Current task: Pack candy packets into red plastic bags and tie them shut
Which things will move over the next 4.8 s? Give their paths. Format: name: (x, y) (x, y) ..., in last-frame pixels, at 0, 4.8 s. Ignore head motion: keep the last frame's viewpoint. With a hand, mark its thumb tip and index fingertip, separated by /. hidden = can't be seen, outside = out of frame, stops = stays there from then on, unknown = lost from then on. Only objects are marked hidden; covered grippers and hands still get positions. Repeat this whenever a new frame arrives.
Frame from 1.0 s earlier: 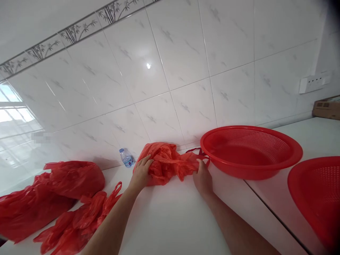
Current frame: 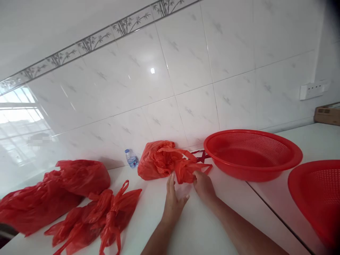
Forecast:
red plastic bag: (187, 171) (194, 191)
left hand: (183, 193)/(171, 175) (169, 192)/(168, 181)
right hand: (196, 180)/(192, 180) (194, 201)/(196, 183)

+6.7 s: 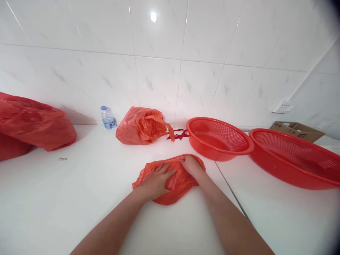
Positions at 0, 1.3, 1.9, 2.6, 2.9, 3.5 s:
left hand: (168, 190)/(176, 172) (173, 188)/(174, 169) (169, 194)/(170, 167) (184, 210)/(178, 205) (186, 213)/(180, 216) (174, 198)/(177, 170)
right hand: (182, 161)/(182, 165) (177, 168)/(182, 168) (172, 172)/(170, 166) (178, 174)/(177, 160) (178, 170)/(177, 161) (182, 163)/(181, 161)

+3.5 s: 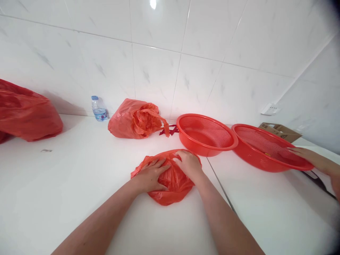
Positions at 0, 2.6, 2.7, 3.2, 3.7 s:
red plastic bag: (169, 178) hidden hidden hidden (159, 164)
red plastic colander: (270, 148) (110, 171) (118, 154) (205, 131) (268, 174)
bunch of candy packets: hidden (160, 175) (155, 169) (216, 182) (266, 192)
right hand: (175, 158)/(175, 156) (183, 208)/(163, 205) (175, 192)/(157, 191) (212, 156)/(206, 154) (263, 203)/(245, 189)

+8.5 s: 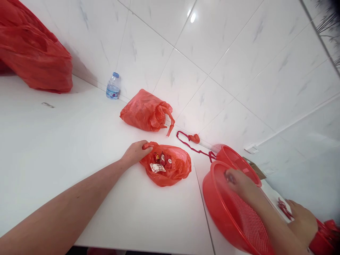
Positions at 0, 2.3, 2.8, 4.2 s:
red plastic bag: (167, 165) (167, 165) (164, 165) (175, 158)
left hand: (152, 148)/(146, 151) (152, 151)/(147, 153) (151, 150)/(146, 153) (144, 133)/(146, 123)
right hand: (228, 180)/(227, 178) (225, 172)/(225, 170) (183, 159)/(185, 155) (207, 160)/(204, 158)

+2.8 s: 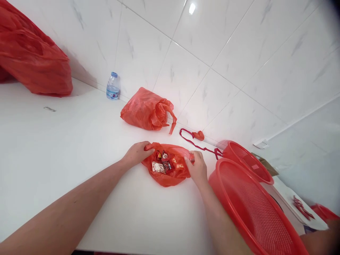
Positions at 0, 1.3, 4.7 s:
red plastic bag: (168, 165) (178, 157) (177, 171)
left hand: (154, 150)/(149, 152) (145, 132)/(147, 122) (173, 151)/(172, 148)
right hand: (187, 158)/(189, 154) (214, 159)/(210, 156) (191, 164)/(192, 165)

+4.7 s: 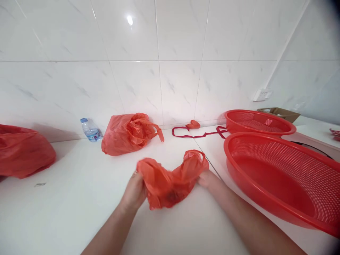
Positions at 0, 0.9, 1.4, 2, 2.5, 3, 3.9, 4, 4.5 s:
red plastic bag: (170, 183) (169, 177) (171, 171) (174, 177) (173, 176) (173, 183) (171, 194) (170, 196) (175, 197)
left hand: (151, 168)/(154, 163) (147, 168)/(152, 165) (139, 163)/(148, 159) (153, 169)/(155, 168) (148, 168)/(155, 164) (155, 177)/(155, 173) (157, 175)/(152, 177) (159, 176)/(154, 178) (165, 185)/(167, 166)
right hand: (186, 165)/(189, 165) (189, 160)/(187, 158) (203, 150)/(200, 148) (208, 146)/(203, 150) (201, 156)/(190, 151) (195, 154)/(195, 157) (175, 170)/(170, 164) (173, 175)/(167, 165) (171, 169)/(174, 175)

